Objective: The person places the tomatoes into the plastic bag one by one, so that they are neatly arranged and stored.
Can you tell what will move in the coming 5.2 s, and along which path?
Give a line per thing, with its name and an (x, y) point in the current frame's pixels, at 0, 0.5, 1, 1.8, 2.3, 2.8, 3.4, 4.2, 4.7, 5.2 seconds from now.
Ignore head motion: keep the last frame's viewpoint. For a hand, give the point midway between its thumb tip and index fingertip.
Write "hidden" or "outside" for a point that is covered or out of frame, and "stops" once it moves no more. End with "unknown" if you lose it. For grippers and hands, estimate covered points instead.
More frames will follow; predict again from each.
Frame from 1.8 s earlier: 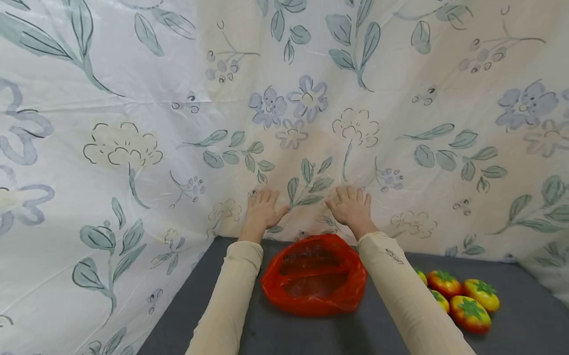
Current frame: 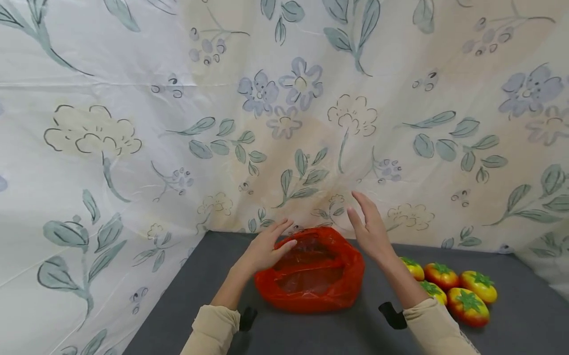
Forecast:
left hand: (296, 233) (293, 247) (288, 250) (289, 252) unknown
right hand: (354, 201) (381, 209) (399, 213) (430, 222) (454, 233) (483, 251) (503, 269) (487, 279) (490, 282) (500, 279)

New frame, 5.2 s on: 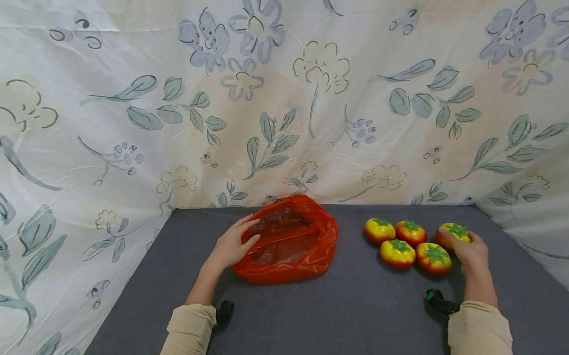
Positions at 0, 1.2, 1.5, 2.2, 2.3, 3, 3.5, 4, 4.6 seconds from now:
yellow and red tomato: (453, 238) (459, 225) (458, 222) (452, 211) (449, 209) (436, 205) (428, 204) (419, 203) (409, 201)
right hand: (464, 231) (468, 217) (466, 213) (460, 201) (457, 200) (444, 197) (437, 195) (429, 193) (419, 191)

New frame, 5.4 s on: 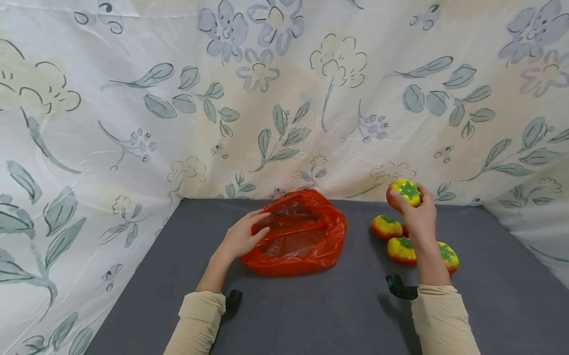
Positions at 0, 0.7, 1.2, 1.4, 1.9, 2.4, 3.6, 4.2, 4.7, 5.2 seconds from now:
yellow and red tomato: (405, 195) (386, 191) (383, 192) (381, 192) (374, 193) (367, 195) (356, 196) (351, 196) (344, 196) (337, 197)
right hand: (412, 186) (394, 181) (392, 182) (391, 182) (381, 184) (375, 187) (364, 188) (358, 188) (350, 188) (342, 190)

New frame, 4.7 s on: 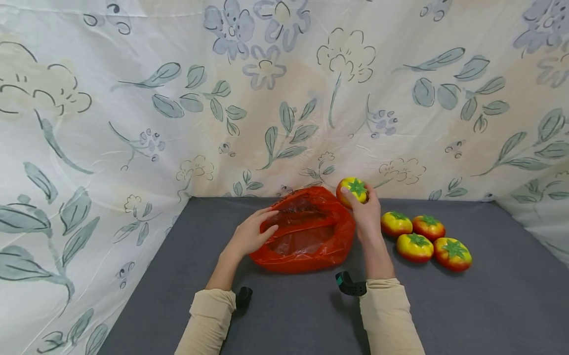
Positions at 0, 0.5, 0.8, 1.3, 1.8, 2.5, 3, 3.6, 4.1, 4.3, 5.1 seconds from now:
yellow and red tomato: (352, 193) (345, 195) (340, 196) (332, 197) (326, 201) (316, 204) (309, 208) (303, 215) (300, 218) (299, 219) (295, 222)
right hand: (358, 185) (350, 187) (344, 189) (336, 192) (329, 195) (320, 199) (313, 205) (306, 212) (304, 216) (303, 217) (299, 219)

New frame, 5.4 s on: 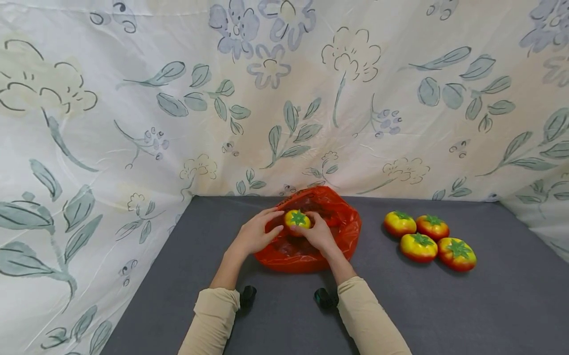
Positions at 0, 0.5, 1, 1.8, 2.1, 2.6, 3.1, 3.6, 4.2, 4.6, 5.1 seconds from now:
right hand: (301, 220) (299, 222) (300, 223) (301, 222) (303, 220) (308, 213) (313, 205) (320, 197) (331, 192) (344, 188) (366, 187)

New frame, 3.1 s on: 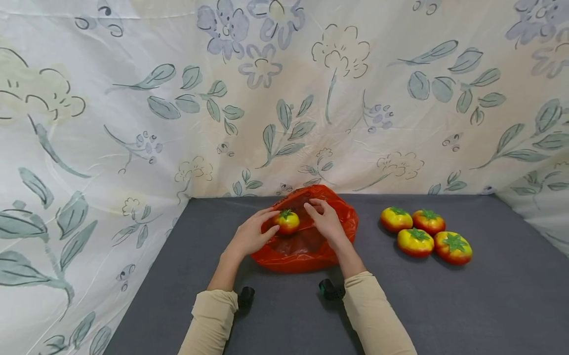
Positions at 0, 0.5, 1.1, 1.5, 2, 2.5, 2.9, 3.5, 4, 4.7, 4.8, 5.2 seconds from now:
right hand: (309, 203) (315, 195) (327, 189) (339, 185) (361, 183) (377, 181) (381, 184) (388, 189) (397, 192) (419, 196) (422, 195) (432, 203)

